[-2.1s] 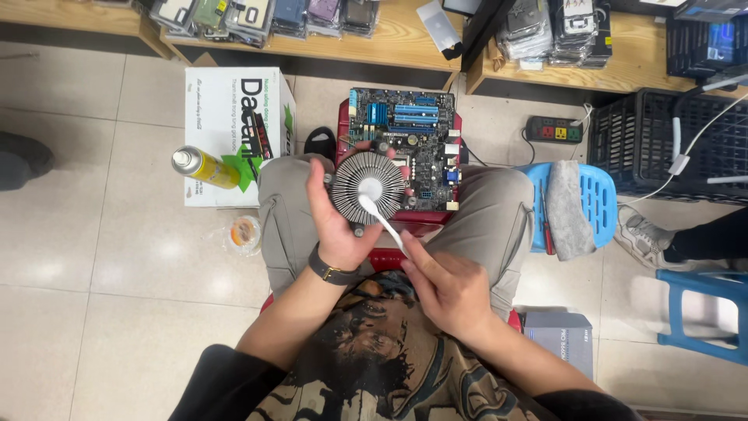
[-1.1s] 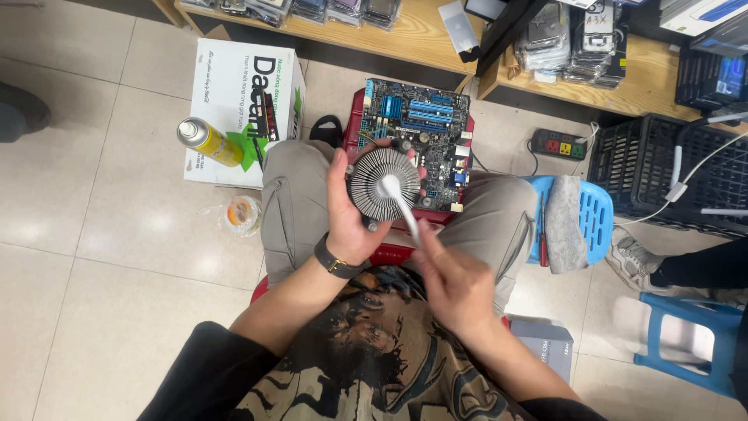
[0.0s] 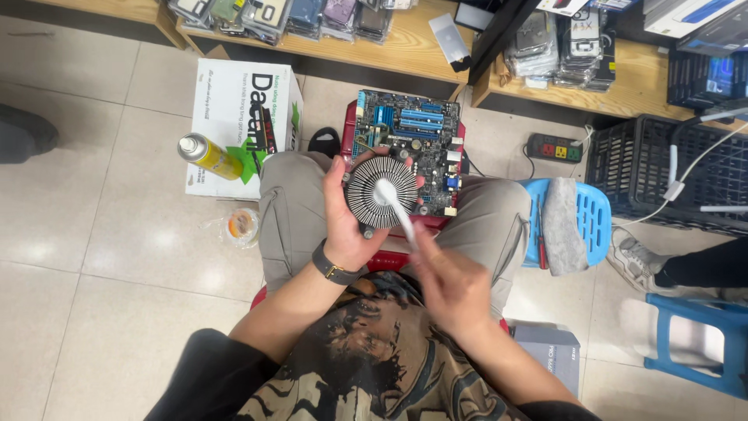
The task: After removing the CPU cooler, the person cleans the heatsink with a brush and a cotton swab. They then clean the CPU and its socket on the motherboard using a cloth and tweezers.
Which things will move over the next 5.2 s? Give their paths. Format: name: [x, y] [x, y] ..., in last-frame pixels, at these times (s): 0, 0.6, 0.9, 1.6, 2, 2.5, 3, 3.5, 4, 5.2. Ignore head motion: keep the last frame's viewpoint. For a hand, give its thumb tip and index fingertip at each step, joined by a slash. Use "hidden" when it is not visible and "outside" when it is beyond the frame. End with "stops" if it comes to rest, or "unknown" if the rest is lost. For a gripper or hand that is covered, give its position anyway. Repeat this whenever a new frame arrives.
white toothbrush: [407, 225] [399, 235] [396, 234] [406, 221] [397, 228] [407, 219] [423, 236] [436, 222] [412, 226] [403, 220]
left hand: [339, 159]/[381, 153] [329, 161]/[377, 154] [325, 159]/[368, 152] [327, 159]/[367, 154] [328, 162]/[367, 158] [326, 162]/[370, 153] [325, 157]/[364, 143] [342, 164]/[376, 150] [337, 164]/[371, 153] [327, 166]/[371, 153]
right hand: [416, 259]/[414, 230] [410, 266]/[404, 238] [408, 264]/[405, 238] [419, 254]/[414, 226] [405, 260]/[401, 233] [418, 251]/[415, 225] [439, 254]/[422, 225] [440, 243]/[442, 203] [411, 251]/[406, 219] [402, 244]/[394, 210]

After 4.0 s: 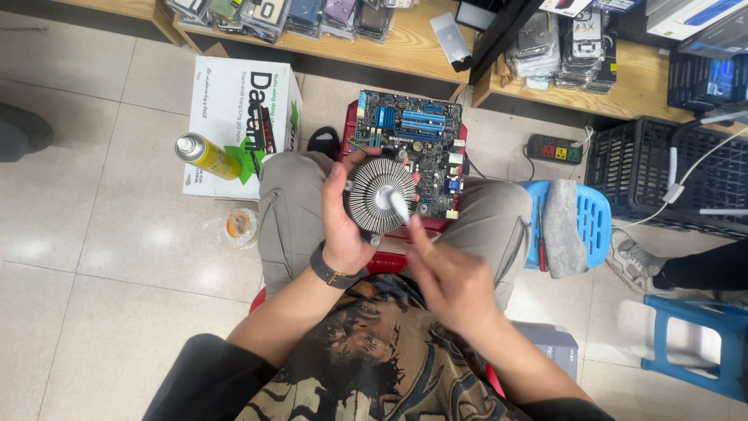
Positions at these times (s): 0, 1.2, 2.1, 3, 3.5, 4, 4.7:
white toothbrush: [414, 232] [405, 226] [391, 223] [408, 222] [407, 229] [403, 235] [387, 244]
right hand: [413, 257]/[408, 224] [403, 250]/[396, 215] [391, 248]/[384, 211] [405, 245]/[401, 214] [405, 253]/[398, 221] [401, 259]/[397, 226] [387, 264]/[379, 228]

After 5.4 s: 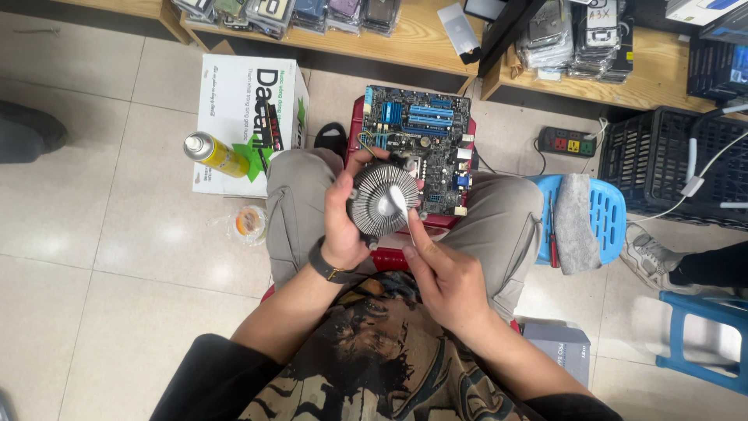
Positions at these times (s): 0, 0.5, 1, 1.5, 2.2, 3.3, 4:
round finned CPU cooler: [385, 200] [388, 208] [386, 212] [363, 193] [350, 208] [366, 209] [380, 225]
white toothbrush: [414, 229] [415, 229] [430, 239] [431, 235] [461, 228] [440, 243] [461, 235]
left hand: [346, 177]/[385, 160] [370, 205]/[395, 166] [402, 248]/[398, 176] [317, 174]/[365, 150] [318, 170]/[377, 164] [365, 177]/[379, 180] [370, 199]/[381, 187]
right hand: [414, 252]/[411, 218] [418, 252]/[416, 217] [434, 264]/[433, 227] [433, 259]/[434, 221] [465, 243]/[451, 221] [444, 257]/[434, 221] [456, 241]/[445, 224]

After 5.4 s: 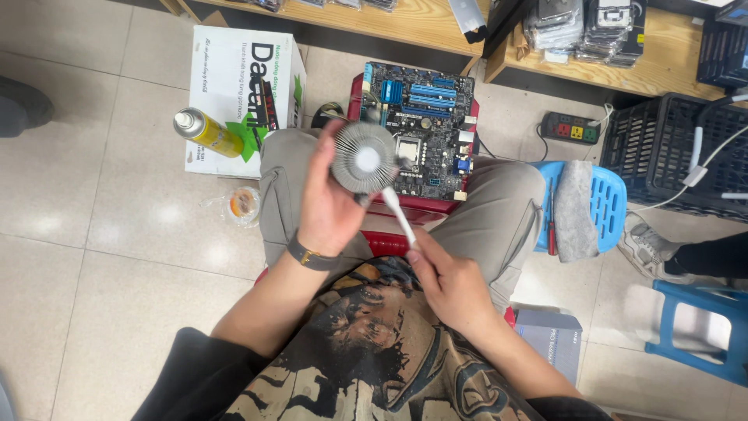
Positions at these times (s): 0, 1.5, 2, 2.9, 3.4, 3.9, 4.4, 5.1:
round finned CPU cooler: [365, 157] [380, 154] [371, 164] [371, 160] [369, 169] [371, 175] [374, 180] [376, 207]
white toothbrush: [408, 229] [431, 198] [439, 209] [437, 220] [433, 214] [449, 218] [440, 217] [454, 222]
left hand: [329, 140]/[343, 118] [378, 156]/[364, 140] [360, 160]/[358, 149] [363, 159]/[359, 150] [366, 160]/[357, 154] [366, 164]/[362, 153] [369, 165]/[366, 157] [384, 172]/[387, 174]
right hand: [415, 257]/[408, 233] [432, 224]/[432, 193] [441, 213]/[432, 201] [441, 225]/[433, 213] [433, 219]/[431, 205] [452, 226]/[448, 211] [444, 225]/[439, 212] [459, 223]/[450, 213]

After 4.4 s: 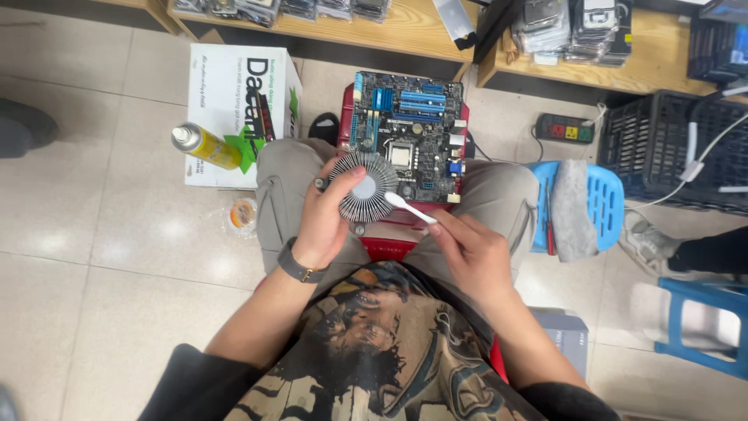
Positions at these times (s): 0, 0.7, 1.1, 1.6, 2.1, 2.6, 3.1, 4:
round finned CPU cooler: [363, 187] [367, 214] [370, 220] [365, 223] [356, 230] [359, 240] [363, 275] [366, 283]
white toothbrush: [430, 220] [443, 225] [445, 222] [445, 225] [443, 232] [453, 231] [438, 255] [433, 251]
left hand: [357, 173]/[355, 165] [372, 179]/[376, 180] [358, 181]/[364, 189] [359, 176]/[378, 189] [349, 182]/[367, 196] [354, 193]/[364, 210] [368, 215]/[392, 237] [378, 212]/[408, 241]
right hand: [434, 228]/[429, 215] [448, 225]/[439, 216] [449, 225]/[442, 216] [450, 229]/[441, 221] [450, 234]/[441, 228] [458, 235]/[448, 228] [442, 252]/[437, 246] [439, 249]/[433, 243]

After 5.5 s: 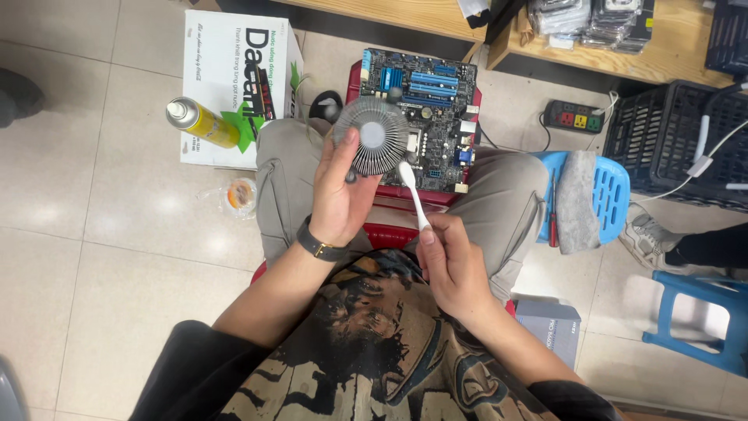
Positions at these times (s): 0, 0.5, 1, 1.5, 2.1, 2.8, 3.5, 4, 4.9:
round finned CPU cooler: [372, 136] [370, 137] [367, 142] [375, 155] [369, 156] [366, 155] [369, 159] [369, 160] [376, 125]
white toothbrush: [422, 219] [403, 208] [400, 204] [408, 198] [409, 194] [400, 212] [399, 196] [401, 201] [426, 175]
left hand: [354, 131]/[355, 119] [354, 132]/[347, 125] [352, 125]/[347, 122] [352, 134]/[354, 134] [340, 131]/[351, 132] [347, 130]/[350, 128] [360, 135]/[366, 132] [357, 135]/[358, 133] [356, 88]/[365, 91]
right hand: [430, 235]/[421, 227] [410, 224]/[402, 218] [408, 220]/[400, 215] [415, 215]/[407, 212] [413, 212]/[409, 206] [403, 230]/[394, 222] [405, 213]/[394, 211] [406, 217]/[399, 218] [430, 190]/[420, 192]

